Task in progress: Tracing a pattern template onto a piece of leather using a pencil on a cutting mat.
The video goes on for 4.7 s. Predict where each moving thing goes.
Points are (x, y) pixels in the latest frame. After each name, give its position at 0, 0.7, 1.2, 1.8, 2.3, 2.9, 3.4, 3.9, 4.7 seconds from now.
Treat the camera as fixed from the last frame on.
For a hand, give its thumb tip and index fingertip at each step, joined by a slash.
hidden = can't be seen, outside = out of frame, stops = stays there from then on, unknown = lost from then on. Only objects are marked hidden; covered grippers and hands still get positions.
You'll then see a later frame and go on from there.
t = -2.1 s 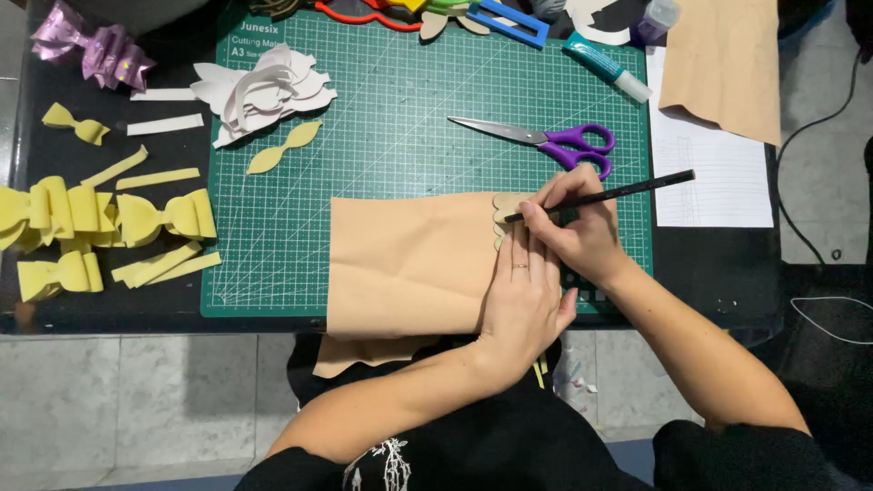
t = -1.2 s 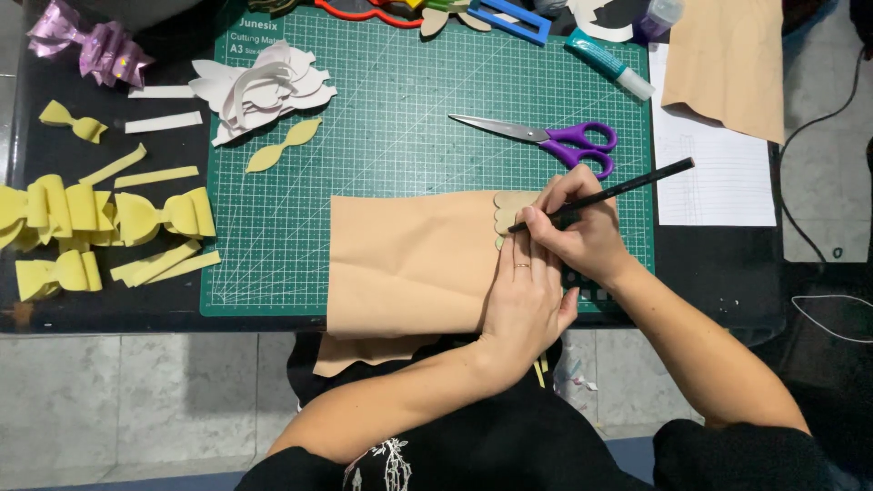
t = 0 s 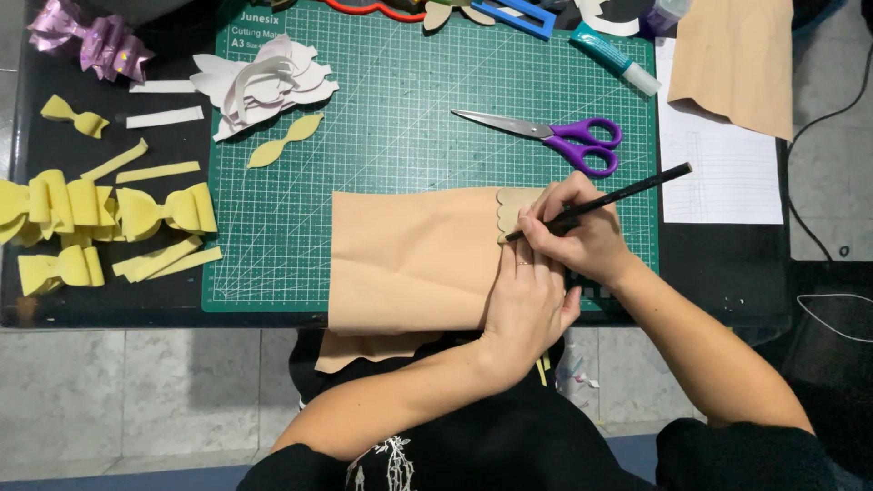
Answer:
black pencil: (596, 203) (694, 227) (609, 247) (602, 247) (603, 243) (611, 218) (618, 212) (632, 206) (654, 205)
left hand: (579, 287)/(549, 242) (520, 214)/(511, 238) (519, 234)/(526, 232) (513, 238)/(531, 234) (515, 241)/(524, 241) (513, 242)/(528, 239) (513, 244)/(529, 240) (519, 240)/(530, 243) (526, 241)/(539, 243)
right hand: (521, 219)/(548, 217) (630, 209)/(659, 209) (532, 237)/(562, 239) (530, 238)/(555, 239) (530, 239)/(555, 240) (539, 230)/(563, 227) (548, 229)/(572, 224) (563, 226)/(585, 222) (580, 220)/(605, 219)

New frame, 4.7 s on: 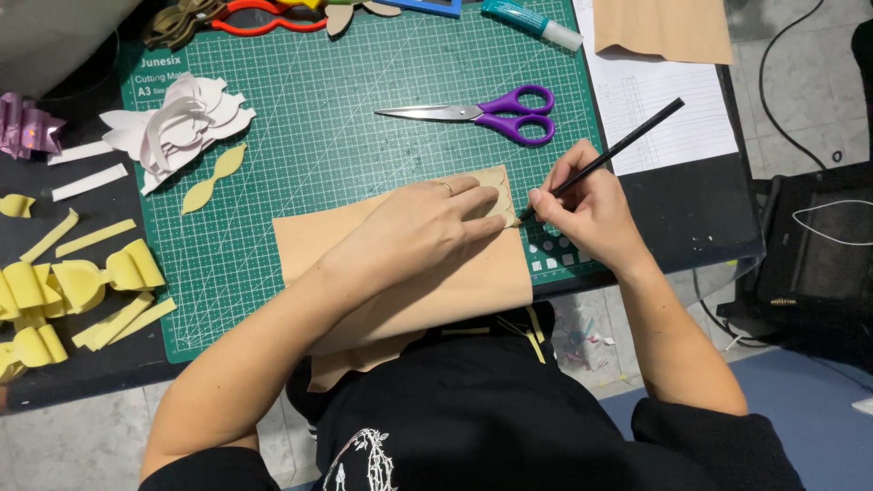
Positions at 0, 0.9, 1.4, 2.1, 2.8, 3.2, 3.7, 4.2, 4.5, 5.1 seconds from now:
black pencil: (600, 161) (611, 151) (609, 158) (609, 164) (611, 167) (611, 183) stops
left hand: (476, 226)/(492, 225) (483, 236)/(495, 221) (488, 239)/(493, 224) (476, 240)/(495, 224) stops
right hand: (530, 192)/(555, 185) (528, 166)/(548, 162) (524, 170)/(546, 167) (525, 171)/(547, 172) (529, 177)/(551, 178) (525, 185)/(548, 185) (531, 183)/(554, 187) (526, 192)/(551, 193) (519, 195)/(546, 197) (529, 193)/(553, 199)

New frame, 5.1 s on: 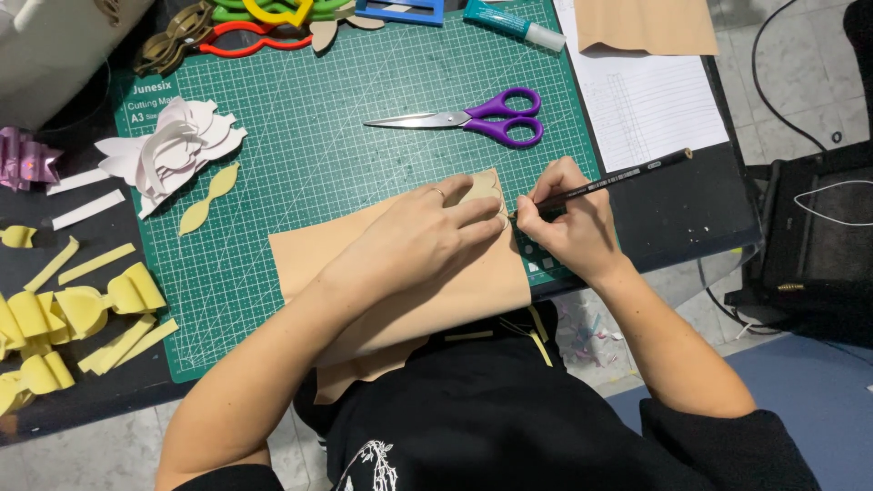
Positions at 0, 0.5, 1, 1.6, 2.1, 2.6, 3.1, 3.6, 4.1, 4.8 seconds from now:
black pencil: (599, 184) (598, 188) (616, 178) (590, 111) (577, 117) (575, 117) (578, 117) (577, 119) (571, 128) (564, 134)
right hand: (519, 196)/(544, 200) (519, 202)/(542, 209) (523, 193)/(546, 194) (511, 154)/(531, 149) (502, 163)/(522, 157) (501, 162)/(522, 157) (503, 155)/(524, 153) (502, 154)/(521, 150) (494, 157)/(517, 152) (488, 159)/(510, 153)

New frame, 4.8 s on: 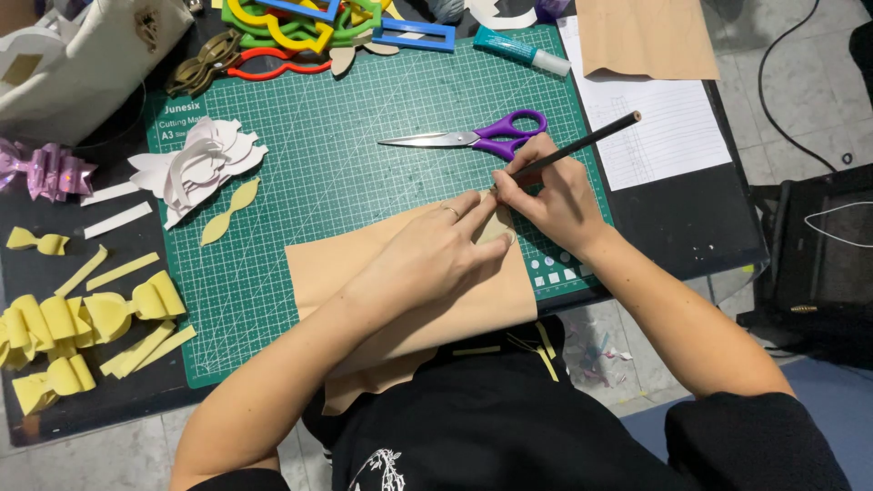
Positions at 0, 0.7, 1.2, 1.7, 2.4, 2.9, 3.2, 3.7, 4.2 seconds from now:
black pencil: (566, 151) (485, 186) (308, 364) (441, 247) (558, 342) (544, 350) (538, 350) (486, 321) (464, 282)
beige scalloped pattern template: (484, 224) (484, 224) (484, 224) (484, 224) (481, 223) (467, 218) (399, 246) (392, 255) (389, 253)
left hand: (490, 256)/(506, 235) (495, 264)/(508, 244) (537, 185)/(536, 186) (492, 263)/(508, 250) (476, 265)/(479, 221) (449, 216)/(459, 210) (376, 255)/(391, 241) (377, 270)/(389, 250) (379, 272)/(387, 249)
right hand: (494, 175)/(514, 169) (489, 197)/(483, 170) (257, 271)/(268, 248) (479, 250)/(478, 228) (516, 294)/(497, 283) (488, 315)/(480, 303) (482, 313)/(474, 304) (449, 286)/(434, 276) (417, 268)/(411, 234)

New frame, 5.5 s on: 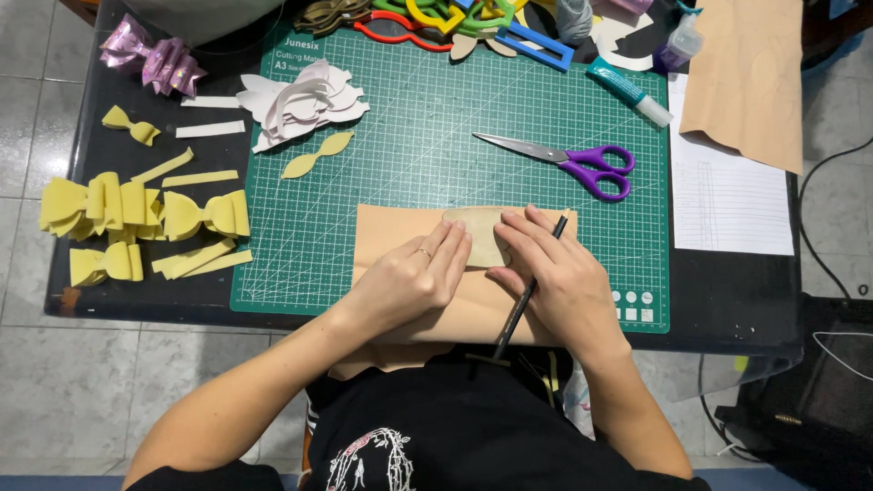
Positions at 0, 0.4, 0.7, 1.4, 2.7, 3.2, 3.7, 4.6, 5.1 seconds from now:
black pencil: (531, 286) (533, 288) (537, 288) (539, 273) (530, 272) (529, 267) (529, 265) stops
left hand: (449, 256)/(466, 236) (452, 257)/(466, 237) (452, 258)/(467, 238) (453, 255)/(469, 237) (495, 295)/(482, 245) (454, 273)/(464, 247) (491, 287)/(477, 236) (490, 289)/(474, 244) (475, 255)/(476, 240)
right hand: (487, 267)/(495, 227) (488, 273)/(498, 231) (490, 273)/(500, 228) (500, 251)/(500, 221) (485, 266)/(485, 222) (481, 283)/(485, 219) (478, 287)/(485, 221) (482, 290)/(490, 225) (485, 271)/(491, 223)

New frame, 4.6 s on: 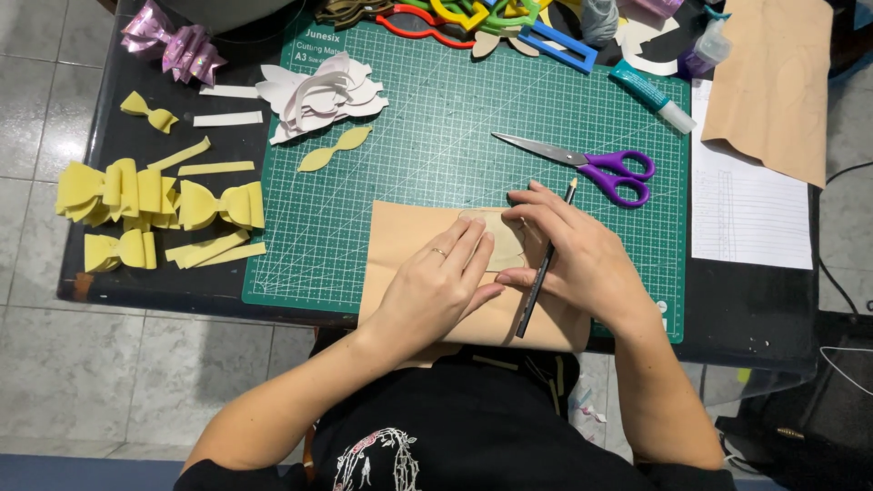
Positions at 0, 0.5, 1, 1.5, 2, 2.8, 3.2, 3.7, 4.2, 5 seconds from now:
black pencil: (547, 258) (548, 254) (631, 270) (553, 149) (542, 163) (541, 163) (544, 163) (550, 162) (555, 166) (565, 177)
left hand: (504, 283)/(490, 236) (489, 248)/(491, 233) (515, 268)/(507, 233) (542, 291)/(505, 230) stops
right hand: (496, 283)/(507, 218) (499, 264)/(507, 216) (593, 221)/(559, 185) (495, 181)/(515, 161) (482, 187)/(502, 180) (479, 187)/(498, 178) (484, 181)/(502, 174) (486, 180)/(506, 173) (490, 179)/(510, 174) (502, 182)/(524, 182)

